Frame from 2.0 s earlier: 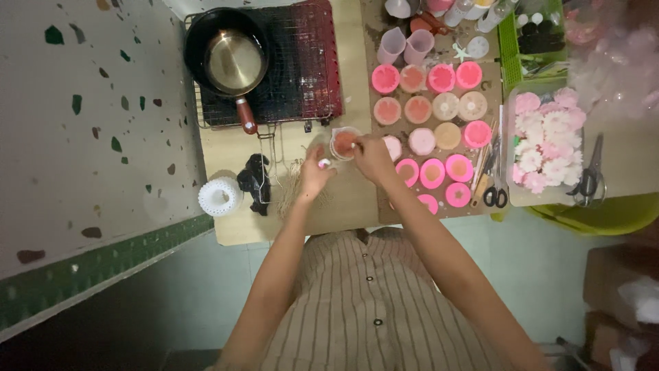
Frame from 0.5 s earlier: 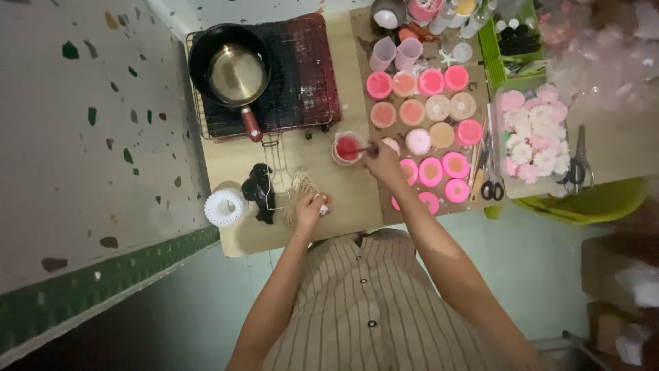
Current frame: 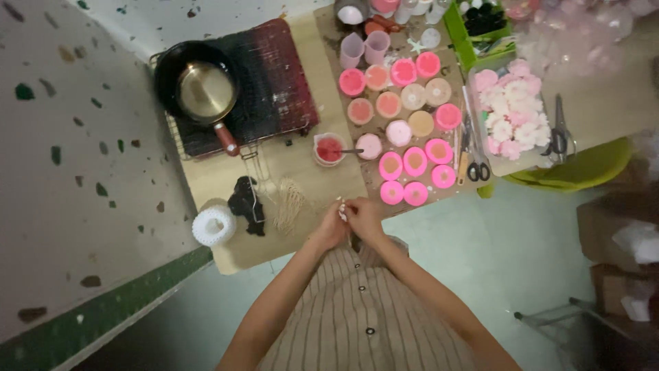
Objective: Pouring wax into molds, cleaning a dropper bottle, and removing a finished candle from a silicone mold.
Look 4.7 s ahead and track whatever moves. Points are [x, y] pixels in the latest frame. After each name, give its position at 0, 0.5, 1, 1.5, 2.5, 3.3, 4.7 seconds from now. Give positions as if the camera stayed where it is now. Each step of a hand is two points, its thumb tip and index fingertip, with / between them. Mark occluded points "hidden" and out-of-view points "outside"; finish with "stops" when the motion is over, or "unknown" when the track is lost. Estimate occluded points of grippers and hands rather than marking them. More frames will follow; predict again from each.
crumpled white tissue: [343, 211] [329, 189] [330, 182] stops
translucent silicone flower mold: [413, 97] [413, 97] [413, 97] [413, 97] [458, 107] [502, 115] [575, 124]
white flower candle: hidden hidden hidden hidden hidden [545, 119] [610, 131]
left hand: [340, 200]/[354, 202] [339, 188]/[331, 184] [331, 192]/[318, 190] [362, 211]/[352, 207] [459, 122]/[452, 108] [553, 118]/[546, 107] [625, 121]/[611, 114]
right hand: [343, 208]/[345, 204] [412, 156]/[415, 150] [404, 140]/[420, 112] [425, 91]/[437, 70] [500, 88]/[488, 72] [558, 128]/[552, 114] [602, 141]/[603, 132]

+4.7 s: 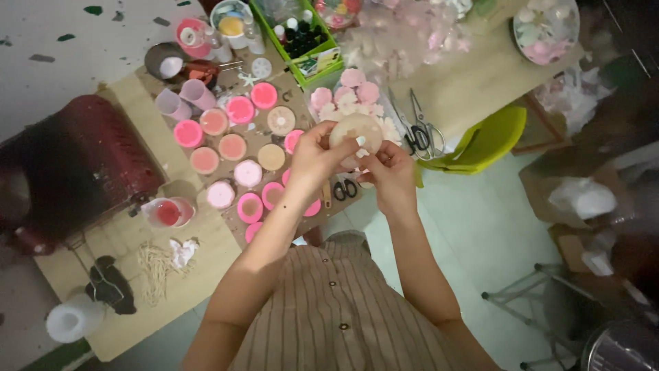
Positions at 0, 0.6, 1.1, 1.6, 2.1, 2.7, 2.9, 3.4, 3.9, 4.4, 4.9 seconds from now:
crumpled white tissue: [183, 253] [183, 253] [183, 253] [183, 253] [183, 253] [183, 253] [183, 253] [183, 253] [183, 253] [178, 259] [137, 303]
translucent silicone flower mold: [355, 139] [349, 133] [285, 152] [274, 162] [281, 161] [262, 131] [262, 130] [250, 129] [229, 144] stops
white flower candle: [360, 147] [381, 130] [375, 124] [370, 119] hidden hidden hidden hidden hidden hidden hidden
left hand: [354, 141]/[351, 133] [329, 122]/[342, 126] [266, 149]/[286, 146] [257, 160]/[278, 153] [269, 166]/[284, 167] [221, 262]/[240, 251] [211, 273]/[231, 261] [211, 275]/[231, 263] [209, 281]/[224, 269] [131, 325]/[165, 286] [144, 302]/[156, 285]
right hand: [365, 157]/[365, 146] [391, 143]/[394, 130] [403, 133]/[400, 133] [367, 127]/[371, 132] [312, 154]/[309, 153] [281, 128]/[284, 129] [284, 128]/[286, 129] [279, 125]/[279, 122] [275, 120]/[273, 118] [188, 257]/[181, 250] [170, 288]/[154, 284]

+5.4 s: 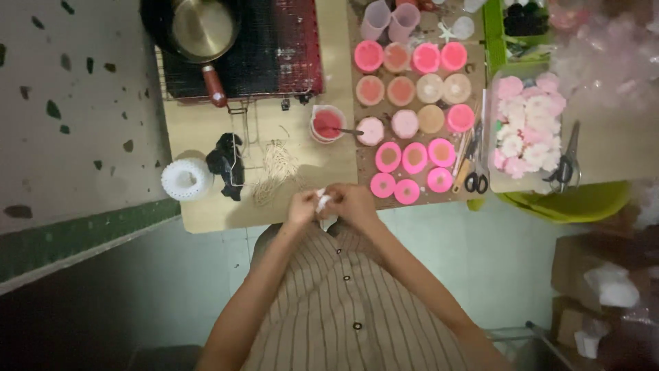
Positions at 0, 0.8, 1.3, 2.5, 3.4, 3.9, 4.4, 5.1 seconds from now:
crumpled white tissue: [324, 201] [307, 141] stops
pale pink silicone mold: [370, 131] [395, 136] [434, 159] [463, 160] [465, 139] [463, 158] [463, 133] [457, 131]
left hand: [319, 194]/[324, 194] [354, 175]/[359, 167] [444, 169]/[447, 148] [486, 165]/[501, 149] [486, 149]/[488, 126] [472, 161]/[497, 150] [487, 140]/[495, 122] [483, 142]/[489, 127]
right hand: [328, 205]/[325, 194] [381, 141]/[414, 120] [461, 177]/[477, 172] [507, 177]/[517, 192] [498, 159]/[503, 177] [520, 184]/[516, 201] [484, 165]/[497, 170] [495, 151]/[492, 167]

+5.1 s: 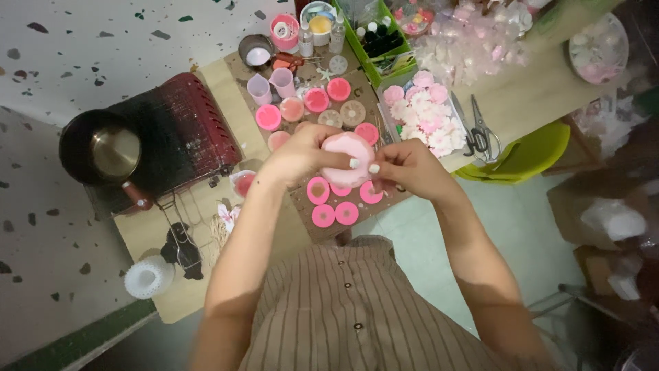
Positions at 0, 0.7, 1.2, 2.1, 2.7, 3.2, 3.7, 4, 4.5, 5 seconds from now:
pale pink silicone mold: [347, 160] [352, 153] [351, 141] [351, 176] [336, 173] [341, 185] [333, 179] [329, 188] [331, 200] [327, 187]
left hand: [351, 166]/[357, 150] [352, 158]/[361, 142] [354, 140]/[359, 127] [345, 183]/[363, 154] [339, 179]/[347, 163] [336, 191]/[354, 161] [335, 187]/[344, 167] [331, 193]/[349, 168] [324, 203]/[344, 175] [326, 193]/[336, 171]
right hand: [371, 167]/[379, 178] [386, 157]/[395, 171] [367, 160]/[377, 159] [394, 178]/[390, 188] [354, 182]/[371, 190] [380, 188]/[391, 196] [351, 194]/[365, 194] [353, 199]/[368, 207] [378, 201]/[388, 207] [342, 195]/[364, 193]

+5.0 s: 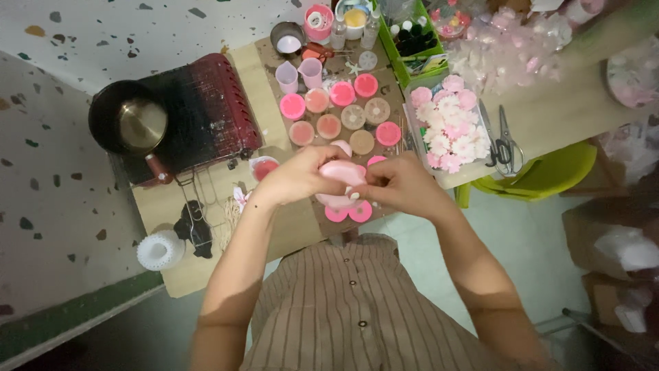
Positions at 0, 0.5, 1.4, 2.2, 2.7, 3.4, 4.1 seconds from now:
metal spoon: hidden [283, 175] [283, 175] [283, 175] [283, 175] [267, 172] [264, 177]
pale pink silicone mold: [342, 183] [334, 211] [318, 246] [280, 247] [239, 227] [265, 234] [293, 220]
left hand: [341, 190]/[353, 168] [338, 217]/[353, 192] [315, 251]/[317, 230] [273, 247]/[281, 234] [234, 230]/[234, 218] [261, 235]/[260, 230] [291, 224]/[281, 214]
right hand: [356, 193]/[378, 193] [362, 210]/[387, 216] [330, 244]/[346, 241] [304, 240]/[311, 245] [274, 220]/[276, 217] [274, 166]/[273, 160] [268, 173]/[268, 171]

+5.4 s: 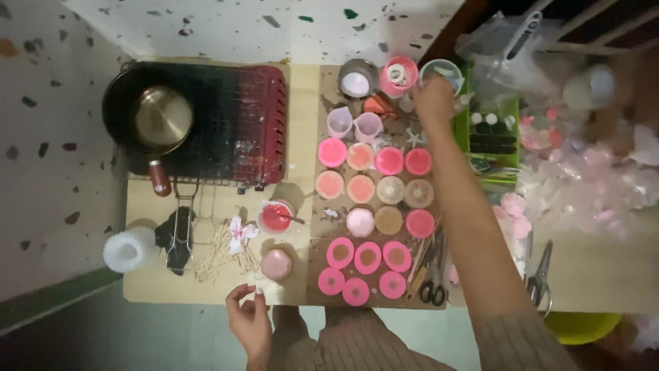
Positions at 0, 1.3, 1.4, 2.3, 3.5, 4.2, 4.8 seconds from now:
metal spoon: [291, 218] [291, 218] [291, 218] [291, 218] [301, 245] stops
clear bottle with white label: [409, 101] outside outside [179, 286] [211, 263] [219, 254] [219, 251]
small clear bottle cap: hidden [294, 288] [290, 293] [313, 245] [304, 256] stops
left hand: [258, 294]/[246, 287] [258, 318]/[242, 286] [250, 323]/[241, 288] [202, 288]/[188, 267] [224, 259]/[217, 242] [223, 251]/[224, 232] [217, 243]/[223, 230]
right hand: [410, 87]/[423, 86] [296, 315]/[292, 287] [292, 309]/[287, 292] [304, 249]/[309, 234] [340, 256]/[332, 255] [344, 247]/[334, 247] [342, 245]/[332, 244]

